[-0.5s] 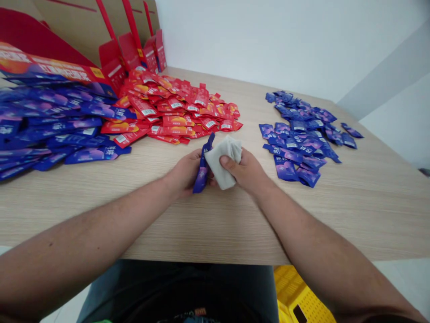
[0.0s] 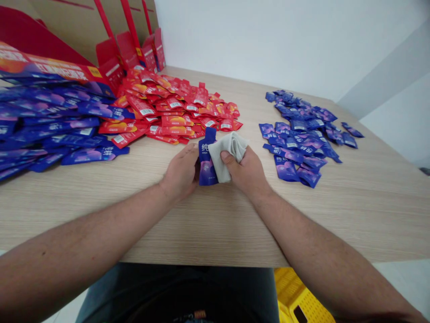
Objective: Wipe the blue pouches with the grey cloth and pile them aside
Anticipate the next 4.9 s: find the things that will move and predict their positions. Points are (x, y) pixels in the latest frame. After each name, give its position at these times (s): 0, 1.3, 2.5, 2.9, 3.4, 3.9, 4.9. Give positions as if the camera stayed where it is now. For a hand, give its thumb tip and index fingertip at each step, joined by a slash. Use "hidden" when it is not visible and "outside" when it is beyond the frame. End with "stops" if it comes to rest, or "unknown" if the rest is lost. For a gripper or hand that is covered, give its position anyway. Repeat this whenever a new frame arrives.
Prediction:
grey cloth: (226, 154) (217, 164) (231, 150) (228, 154) (219, 163) (257, 139) (237, 153)
blue pouch: (208, 160) (207, 164) (211, 169) (212, 175) (209, 158) (220, 173) (6, 69)
left hand: (207, 145)/(211, 150) (206, 155)/(200, 154) (212, 159)/(207, 157) (214, 160)/(208, 159) (207, 153)/(201, 152) (216, 161)/(210, 166) (73, 94)/(68, 104)
right hand: (221, 151)/(223, 144) (210, 170)/(215, 164) (225, 153)/(231, 149) (221, 157)/(226, 149) (209, 173)/(216, 167) (245, 139)/(249, 133) (232, 152)/(237, 153)

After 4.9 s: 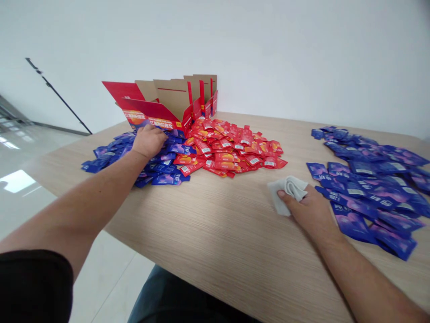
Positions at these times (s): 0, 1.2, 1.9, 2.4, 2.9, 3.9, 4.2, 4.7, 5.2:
grey cloth: (287, 193) (267, 218) (262, 219) (262, 218) (261, 218) (266, 209) (281, 199) (283, 195) (284, 193)
blue pouch: hidden (340, 197) (338, 199) (335, 199) (326, 190) (261, 208) (264, 206) (264, 205) (266, 215)
left hand: (170, 140)/(166, 146) (316, 194)/(321, 190) (325, 203)/(318, 184) (317, 200)/(313, 187) (312, 198)/(308, 194) (273, 188)/(262, 189) (266, 189)/(260, 191) (266, 193)/(259, 194) (268, 202)/(258, 199)
right hand: (281, 192)/(286, 192) (263, 193)/(254, 179) (261, 197)/(255, 179) (261, 197)/(252, 184) (255, 204)/(256, 186) (262, 210)/(262, 202) (279, 195)/(270, 191) (279, 194)/(281, 189) (283, 191)/(285, 183)

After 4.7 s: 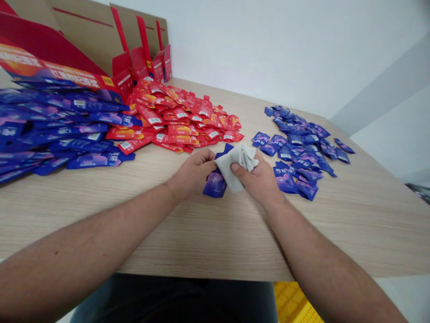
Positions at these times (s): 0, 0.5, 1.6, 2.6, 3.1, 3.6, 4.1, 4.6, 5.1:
grey cloth: (236, 165) (237, 163) (248, 153) (225, 175) (222, 175) (223, 176) (227, 169) (229, 173) (236, 163)
blue pouch: (217, 177) (218, 186) (223, 184) (221, 163) (219, 157) (218, 155) (214, 152) (214, 156) (219, 179)
left hand: (221, 165)/(213, 166) (222, 173)/(212, 171) (222, 176)/(214, 175) (219, 161)/(211, 161) (216, 159)/(208, 159) (215, 160)/(208, 157) (212, 157)/(209, 152) (211, 159)/(210, 152) (216, 172)/(213, 167)
right hand: (232, 163)/(234, 159) (235, 160)/(238, 153) (246, 154)/(249, 144) (222, 178)/(226, 173) (222, 179)/(228, 175) (222, 180)/(227, 176) (225, 175)/(230, 171) (228, 173)/(230, 167) (232, 165)/(234, 158)

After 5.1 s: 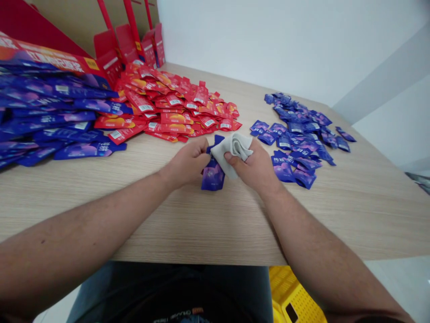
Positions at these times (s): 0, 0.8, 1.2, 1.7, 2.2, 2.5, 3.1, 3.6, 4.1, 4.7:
grey cloth: (230, 152) (214, 179) (246, 142) (222, 160) (235, 147) (242, 144) (229, 154) (208, 175) (210, 174) (236, 148)
blue pouch: (214, 169) (212, 154) (219, 166) (216, 164) (214, 163) (216, 170) (212, 167) (216, 154) (215, 152) (216, 169)
right hand: (227, 154)/(229, 147) (212, 186)/(216, 180) (241, 139)/(240, 136) (214, 159)/(216, 153) (229, 148)/(232, 139) (234, 144)/(235, 138) (222, 156)/(225, 147) (211, 175)/(214, 170) (210, 176)/(213, 172) (229, 153)/(233, 149)

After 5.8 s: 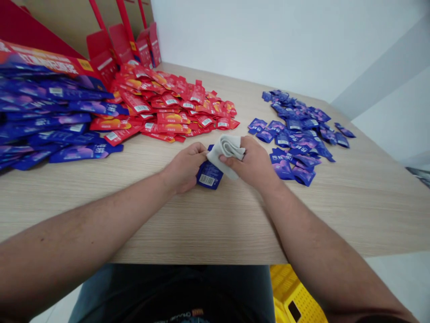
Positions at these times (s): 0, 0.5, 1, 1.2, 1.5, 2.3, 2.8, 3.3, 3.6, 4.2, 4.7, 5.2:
grey cloth: (226, 154) (239, 148) (234, 153) (234, 154) (232, 154) hidden hidden (221, 165) (239, 143) (225, 157) (223, 160) (221, 162)
blue pouch: (211, 170) (190, 132) outside (23, 60) hidden hidden hidden hidden hidden hidden hidden hidden
blue pouch: (282, 167) (282, 167) (282, 167) (282, 167) (282, 167) (285, 167) (270, 171) (275, 134) (213, 162) (212, 167) stops
left hand: (213, 155)/(206, 155) (182, 121)/(177, 126) (38, 49)/(27, 48) (65, 87)/(54, 82) (65, 83)/(72, 92) (287, 156)/(274, 144) (278, 169)/(278, 153) (263, 112)/(262, 119) (216, 141)/(210, 146) (218, 145)/(212, 152) (213, 150)/(207, 152) (213, 153)/(207, 153)
right hand: (225, 151)/(232, 145) (234, 148)/(237, 143) (229, 151)/(234, 149) (229, 152)/(234, 149) (227, 153)/(231, 150) unknown

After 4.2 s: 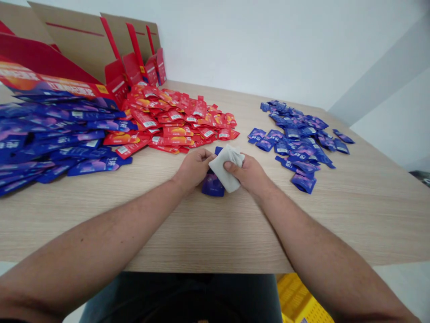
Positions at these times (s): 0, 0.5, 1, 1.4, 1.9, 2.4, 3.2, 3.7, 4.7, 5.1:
grey cloth: (226, 167) (225, 169) (223, 171) (226, 164) (222, 170) (227, 163) (241, 150) (234, 155) (231, 160) (227, 165)
left hand: (220, 156)/(215, 162) (216, 160)/(209, 162) (216, 163)/(210, 163) (215, 162)/(209, 162) (215, 162)/(210, 162) (214, 162)/(210, 162) (219, 166)/(212, 167) (218, 166)/(211, 167) (219, 160)/(212, 163) (216, 159)/(211, 162)
right hand: (222, 163)/(220, 162) (223, 167)/(229, 164) (223, 169)/(228, 165) (224, 166)/(229, 163) (222, 167)/(227, 164) (224, 165)/(229, 161) (238, 154)/(239, 144) (231, 160)/(235, 157) (231, 162)/(236, 160) (225, 172)/(227, 168)

